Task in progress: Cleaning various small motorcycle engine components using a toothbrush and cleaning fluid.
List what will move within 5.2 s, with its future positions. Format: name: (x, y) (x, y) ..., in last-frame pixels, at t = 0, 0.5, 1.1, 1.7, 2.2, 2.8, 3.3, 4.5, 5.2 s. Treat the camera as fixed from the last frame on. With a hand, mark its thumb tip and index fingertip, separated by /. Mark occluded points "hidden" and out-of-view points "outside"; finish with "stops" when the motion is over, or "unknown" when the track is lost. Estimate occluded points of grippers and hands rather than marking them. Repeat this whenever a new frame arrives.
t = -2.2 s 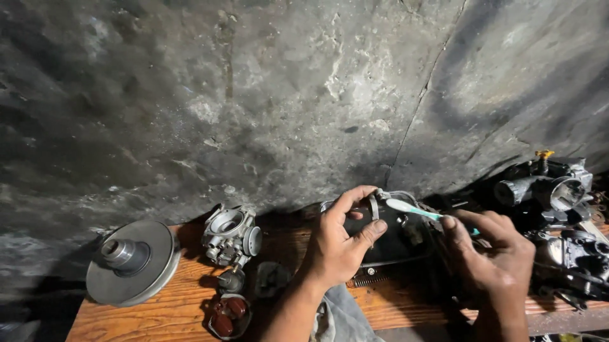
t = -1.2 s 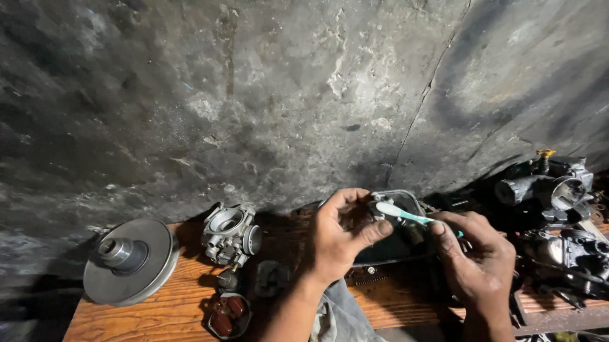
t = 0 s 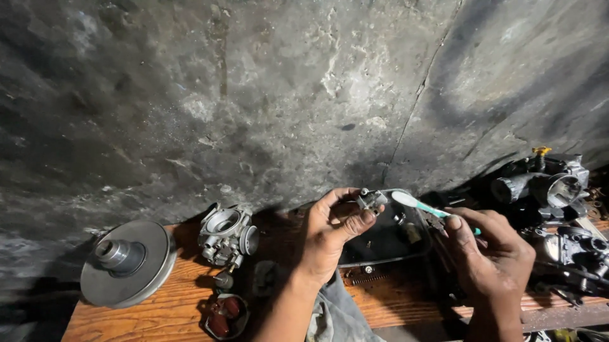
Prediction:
green and white toothbrush: (435, 212) (412, 220) (420, 223) (429, 218) (419, 218) (412, 221) (405, 219) (421, 221) (425, 221)
left hand: (372, 216)/(365, 197) (383, 221)/(356, 194) (393, 229)/(366, 199) (383, 219)/(356, 193) (376, 216)/(354, 192) (384, 226)/(363, 200) (381, 227)/(362, 192) (372, 223)/(350, 183) (372, 222)/(352, 199)
right hand: (454, 218)/(451, 214) (428, 225)/(423, 228) (439, 228)/(435, 225) (448, 224)/(454, 222) (434, 224)/(437, 221) (425, 226)/(429, 218) (419, 224)/(426, 216) (435, 226)/(443, 221) (442, 229)/(454, 220)

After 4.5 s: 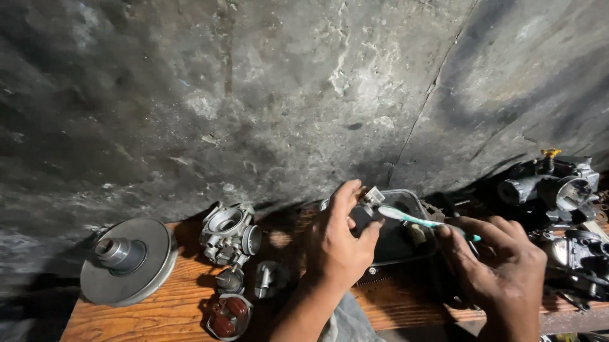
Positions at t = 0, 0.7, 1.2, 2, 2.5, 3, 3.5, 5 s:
green and white toothbrush: (428, 223) (433, 223) (435, 221) (448, 214) (425, 226) (420, 231) (414, 237) (388, 241)
small flanged metal valve with black body: (368, 204) (366, 209) (378, 217) (378, 215) (374, 210) (380, 222) (381, 223) (393, 216)
left hand: (378, 224)/(357, 184) (378, 223)/(358, 200) (391, 233)/(373, 207) (385, 235)/(372, 209) (375, 228)/(374, 201) (387, 233)/(384, 209) (386, 237)/(383, 211) (396, 229)/(384, 206)
right hand: (443, 229)/(450, 223) (449, 231)/(462, 222) (449, 227)/(458, 220) (460, 219)/(472, 215) (432, 236)/(430, 220) (413, 240)/(414, 226) (414, 242)/(423, 228) (400, 237)/(409, 226)

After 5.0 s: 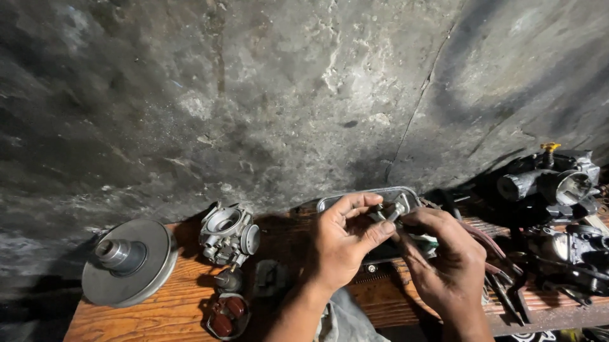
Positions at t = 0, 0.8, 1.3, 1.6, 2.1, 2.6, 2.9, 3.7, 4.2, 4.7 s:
small flanged metal valve with black body: (389, 213) (393, 214) (399, 215) (396, 213) (376, 216) (361, 201) (345, 198) (363, 254) (373, 258) (367, 247)
stained grey rag: (345, 318) (345, 318) (345, 318) (345, 318) (345, 318) (345, 318) (337, 331) (364, 318) (366, 323) (361, 318)
left hand: (392, 226)/(380, 202) (393, 224)/(384, 210) (362, 204)/(362, 198) (367, 206)/(364, 198) (396, 232)/(382, 201) (373, 213)/(361, 192) (353, 210)/(341, 191) (375, 269)/(368, 236) (383, 273)/(379, 244) (377, 262)/(366, 231)
right hand: (395, 233)/(404, 222) (398, 229)/(411, 221) (400, 232)/(410, 220) (401, 223)/(411, 216) (400, 228)/(397, 215) (356, 279)/(382, 290) (345, 294)/(350, 283) (403, 246)/(400, 235) (393, 245)/(399, 244) (387, 248)/(386, 237)

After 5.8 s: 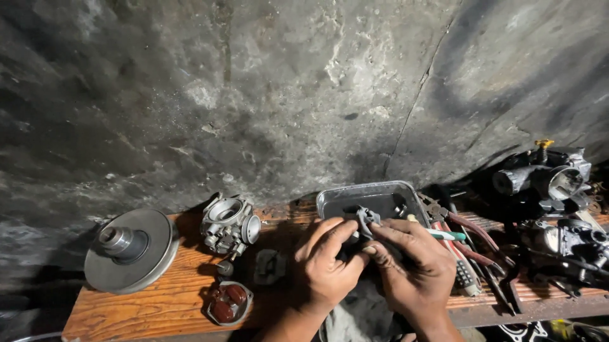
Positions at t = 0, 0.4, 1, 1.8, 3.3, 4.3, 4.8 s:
small flanged metal valve with black body: (361, 228) (367, 227) (372, 229) (369, 230) (376, 229) (375, 240) (361, 226)
stained grey rag: (362, 299) (363, 299) (370, 300) (365, 299) (377, 297) (379, 293) (380, 290)
left hand: (365, 236)/(356, 225) (366, 245)/(367, 215) (367, 242)/(368, 214) (364, 241)/(366, 216) (374, 248)/(368, 217) (377, 256)/(379, 222) (360, 242)/(356, 213)
right hand: (372, 246)/(374, 227) (378, 243)/(380, 233) (381, 246)/(382, 233) (373, 248)/(377, 228) (393, 250)/(399, 242) (400, 243)/(390, 238) (409, 240)/(417, 229)

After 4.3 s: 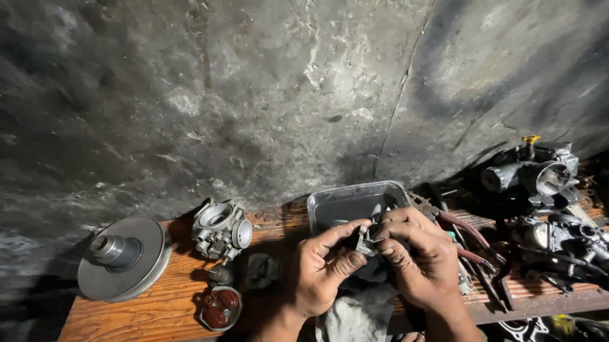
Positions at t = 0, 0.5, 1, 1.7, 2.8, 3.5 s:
small flanged metal valve with black body: (363, 241) (350, 227) (344, 232) (353, 242) (348, 232) (346, 231)
stained grey rag: (362, 294) (364, 290) (347, 300) (357, 297) (345, 299) (363, 292)
left hand: (364, 257)/(368, 223) (349, 243)/(345, 214) (351, 253)/(333, 224) (361, 263)/(349, 232) (356, 257)/(339, 227) (347, 249)/(340, 222)
right hand: (386, 243)/(378, 239) (397, 240)/(404, 229) (358, 253)/(357, 237) (385, 240)/(397, 224) (368, 258)/(366, 245) (396, 248)/(389, 244)

